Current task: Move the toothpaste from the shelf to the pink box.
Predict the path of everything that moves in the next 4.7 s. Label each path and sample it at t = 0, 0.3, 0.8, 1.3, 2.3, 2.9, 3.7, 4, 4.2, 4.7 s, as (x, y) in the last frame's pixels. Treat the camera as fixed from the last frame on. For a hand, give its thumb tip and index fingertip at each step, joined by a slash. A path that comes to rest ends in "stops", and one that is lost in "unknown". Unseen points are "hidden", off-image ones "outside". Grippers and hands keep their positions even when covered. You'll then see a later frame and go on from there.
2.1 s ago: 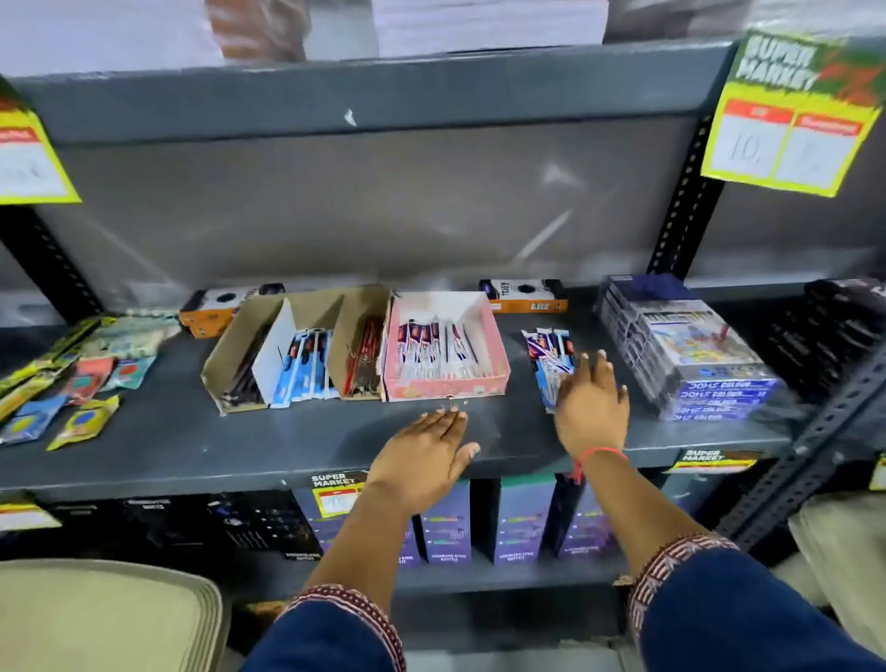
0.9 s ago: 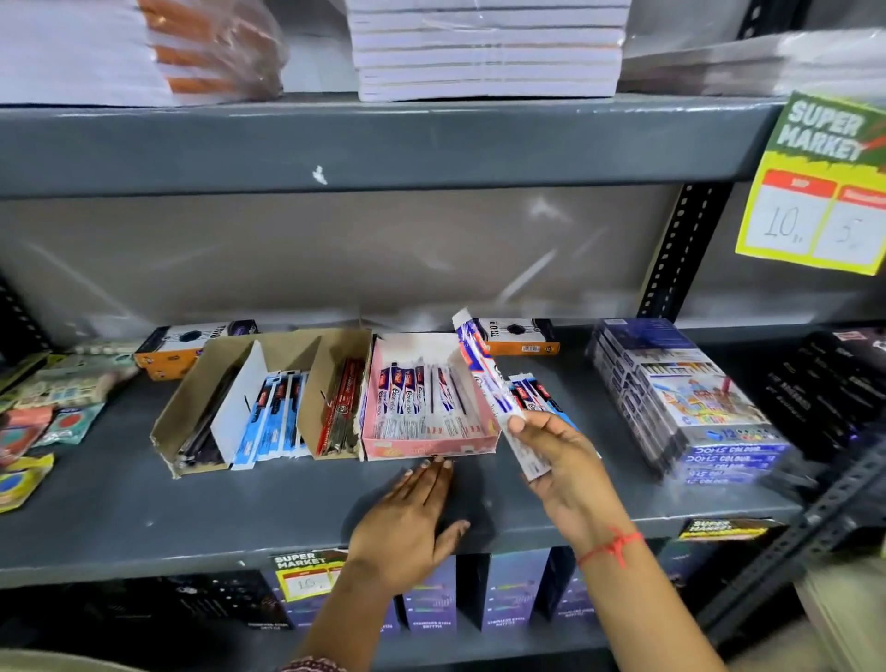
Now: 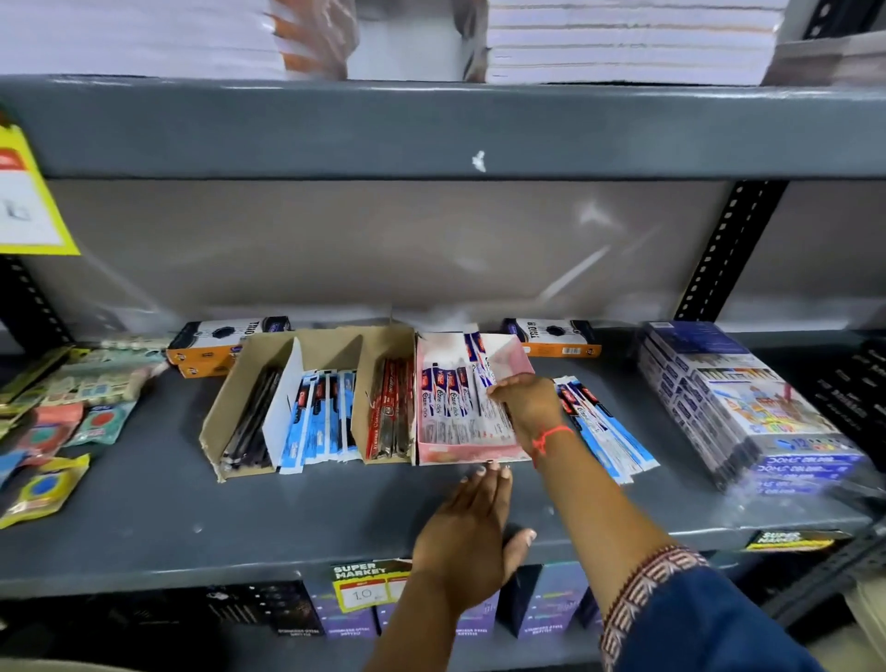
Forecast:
white and purple toothpaste packet: (485, 384) (467, 394) (483, 385) (503, 403) (503, 403) hidden hidden hidden hidden hidden
white and purple toothpaste packet: (597, 430) (597, 430) (597, 430) (600, 427) (581, 377) (542, 421) (464, 394) (462, 396) (468, 403) (468, 403)
left hand: (524, 504)/(499, 504) (516, 543)/(498, 525) (524, 512)/(495, 505) (531, 510)/(500, 502) (543, 528)/(512, 454) (530, 519)/(507, 457) (427, 519)/(424, 502) (425, 517)/(422, 498) (425, 516)/(420, 497) (421, 516)/(415, 501)
right hand: (483, 398)/(490, 389) (478, 406)/(473, 403) (476, 414)/(467, 416) (608, 423)/(610, 422) (566, 373)/(572, 366) (523, 425)/(539, 424) (467, 396)/(468, 387) (464, 393)/(462, 398) (516, 356)/(499, 346) (577, 436)/(588, 426)

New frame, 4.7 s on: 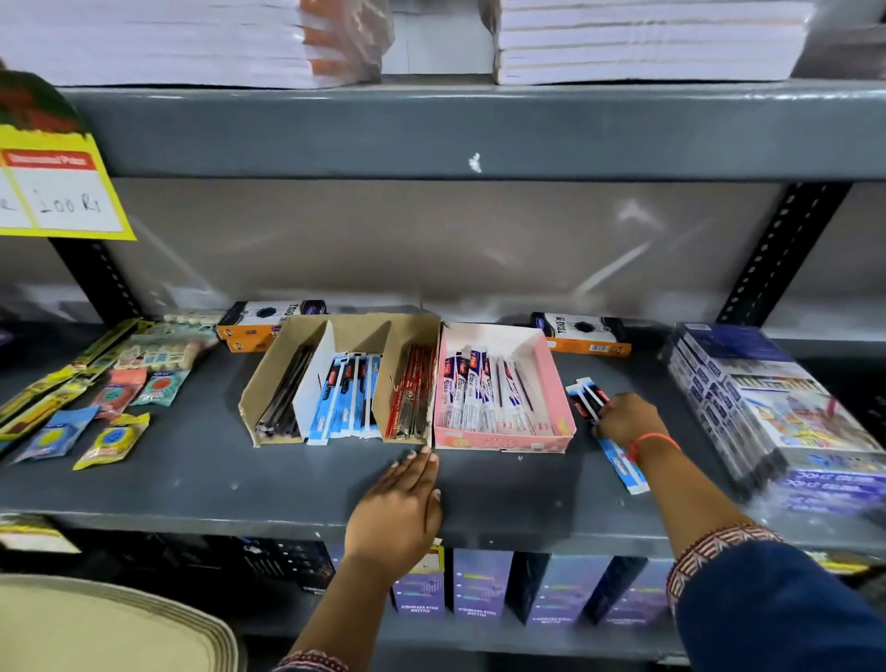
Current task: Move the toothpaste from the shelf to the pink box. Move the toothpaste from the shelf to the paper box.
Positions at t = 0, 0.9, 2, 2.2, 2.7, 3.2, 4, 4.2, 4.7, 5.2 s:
light blue toothpaste packet: (606, 438) (501, 399) (323, 369) (317, 383) (324, 395) (339, 394) hidden hidden hidden hidden
light blue toothpaste packet: (619, 443) (619, 443) (619, 443) (619, 443) (619, 443) (619, 443) (609, 427) (612, 427) (612, 429) (601, 421)
left hand: (431, 495)/(429, 481) (432, 494)/(428, 477) (294, 494)/(304, 481) (291, 495)/(302, 476) (291, 495)/(303, 475) (318, 497)/(315, 486) (519, 491)/(510, 449) (515, 503)/(502, 478) (519, 505)/(510, 452) (520, 504)/(513, 449)
right hand: (595, 433)/(608, 424) (492, 396)/(504, 385) (356, 364)/(339, 357) (349, 369)/(328, 371) (348, 376)/(351, 380) (407, 338)/(401, 325) (614, 417)/(620, 411) (610, 415)/(619, 410) (619, 412)/(624, 410) (596, 424)/(605, 419)

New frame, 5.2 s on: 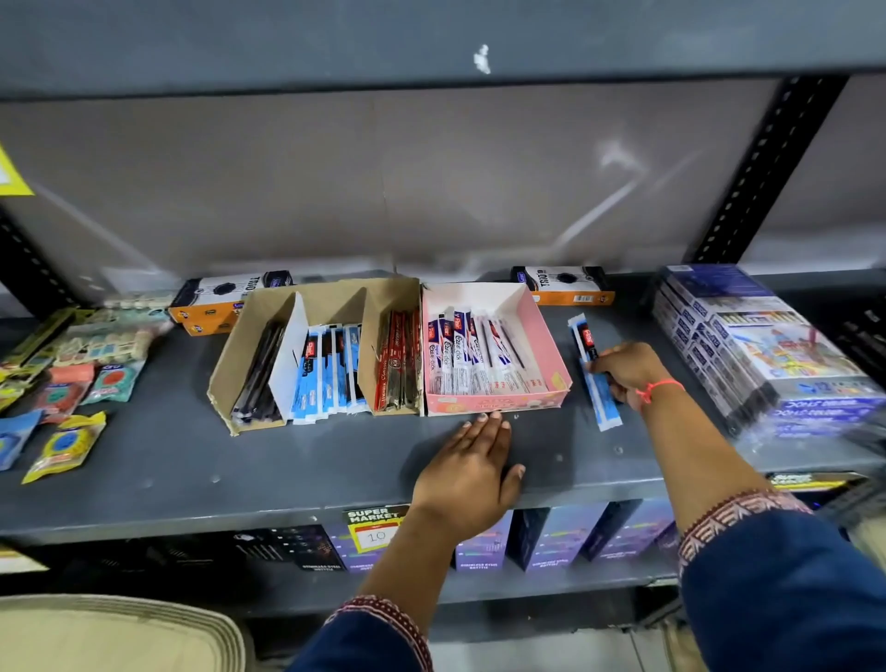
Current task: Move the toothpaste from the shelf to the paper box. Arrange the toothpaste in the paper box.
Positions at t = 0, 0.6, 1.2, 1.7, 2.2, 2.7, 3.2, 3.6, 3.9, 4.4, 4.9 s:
light blue toothpaste packet: (594, 371) (428, 357) (333, 348) (295, 356) (317, 370) (317, 370) (317, 370) (319, 366) (313, 364) (310, 349) (280, 322)
left hand: (524, 463)/(508, 409) (460, 457)/(456, 428) (354, 459)/(350, 418) (271, 474)/(273, 459) stops
right hand: (588, 374)/(598, 369) (427, 373)/(429, 350) (340, 350)/(338, 324) (316, 341)/(313, 335) (350, 347)/(333, 340) (336, 423)/(336, 374) (351, 422)/(347, 393) (346, 401)/(334, 355) (342, 394)/(326, 346) (339, 372)/(336, 351) (321, 294)/(291, 296)

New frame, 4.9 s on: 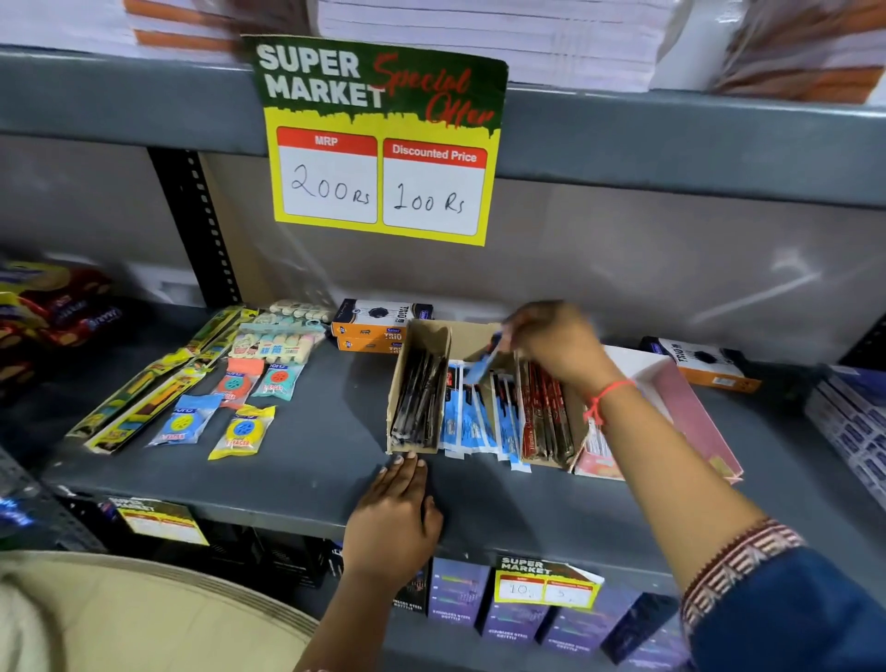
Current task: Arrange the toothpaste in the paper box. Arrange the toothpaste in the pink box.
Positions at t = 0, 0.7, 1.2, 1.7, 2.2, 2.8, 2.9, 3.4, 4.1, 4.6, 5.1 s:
light blue toothpaste packet: (486, 360) (483, 390) (480, 411) hidden hidden hidden hidden hidden hidden hidden hidden
left hand: (424, 501)/(415, 481) (427, 506)/(423, 483) (429, 505)/(424, 480) (425, 504)/(418, 480) (423, 504)/(416, 481) (425, 506)/(418, 479) (425, 505)/(418, 480) (425, 505)/(418, 481) (549, 511)/(525, 496) (569, 523)/(542, 516) (570, 521)/(538, 505)
right hand: (513, 339)/(497, 337) (503, 331)/(499, 329) (503, 327)/(491, 332) (512, 445)/(509, 410) (503, 449)/(493, 414) (492, 434)/(493, 425) (488, 444)/(490, 423) (450, 454)/(462, 414) (657, 375)/(640, 381) (643, 428)/(640, 431) (649, 426)/(638, 424)

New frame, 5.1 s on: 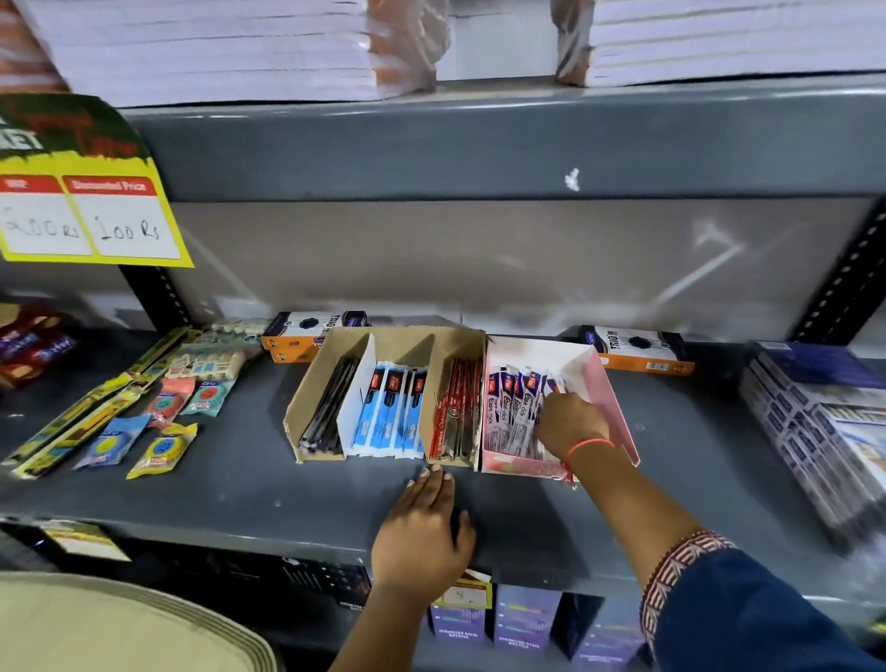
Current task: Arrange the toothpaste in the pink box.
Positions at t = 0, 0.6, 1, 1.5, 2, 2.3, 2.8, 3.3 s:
left hand: (463, 520)/(446, 505) (464, 504)/(450, 452) (461, 523)/(446, 510) stops
right hand: (559, 419)/(554, 417) (600, 401)/(594, 403) (566, 422)/(558, 433) (583, 412)/(580, 402) (595, 408)/(592, 409) (538, 413)/(550, 415) (548, 428)/(534, 418) (555, 425)/(548, 405)

